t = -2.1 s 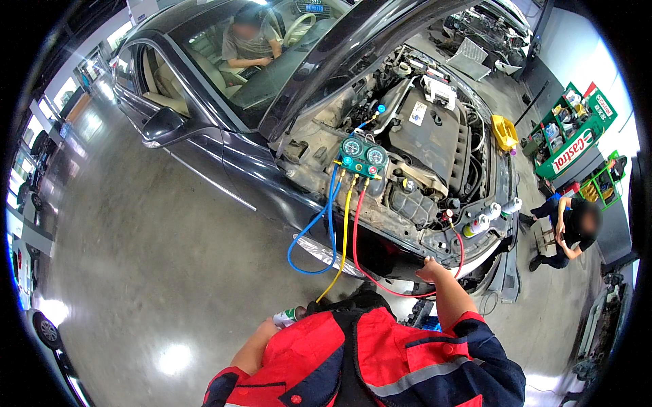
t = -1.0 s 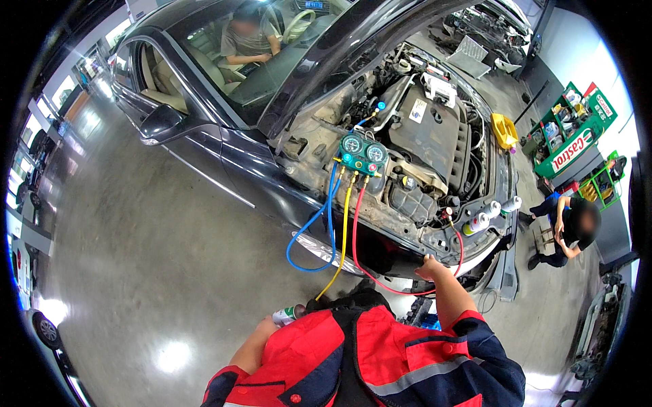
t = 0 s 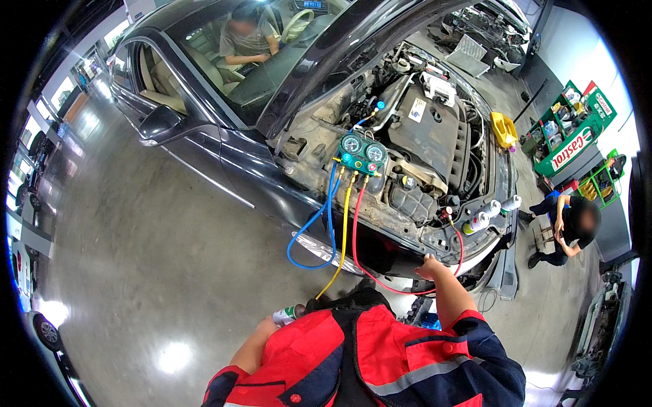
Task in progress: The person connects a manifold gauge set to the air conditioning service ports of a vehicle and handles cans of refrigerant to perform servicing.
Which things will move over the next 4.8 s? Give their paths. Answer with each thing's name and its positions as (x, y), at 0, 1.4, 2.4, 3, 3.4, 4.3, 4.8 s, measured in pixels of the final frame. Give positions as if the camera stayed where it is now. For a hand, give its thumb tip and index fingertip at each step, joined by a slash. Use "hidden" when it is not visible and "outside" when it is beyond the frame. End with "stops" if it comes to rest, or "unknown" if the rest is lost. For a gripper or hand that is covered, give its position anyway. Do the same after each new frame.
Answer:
green and white refrigerant can: (287, 314) (289, 305) (311, 278) (332, 254) (373, 239) (408, 258) (407, 245)
left hand: (289, 328)/(278, 321) (292, 322)/(286, 314) (312, 298)/(309, 289) (332, 272)/(329, 266) (374, 254)/(368, 241) (364, 197)/(356, 192) (346, 168)/(333, 160)
right hand: (415, 271)/(428, 255) (412, 273)/(425, 257) (409, 272)/(423, 260) (410, 275)/(408, 275) (407, 266)/(410, 263) (389, 239)/(398, 226) (387, 241)/(388, 228)

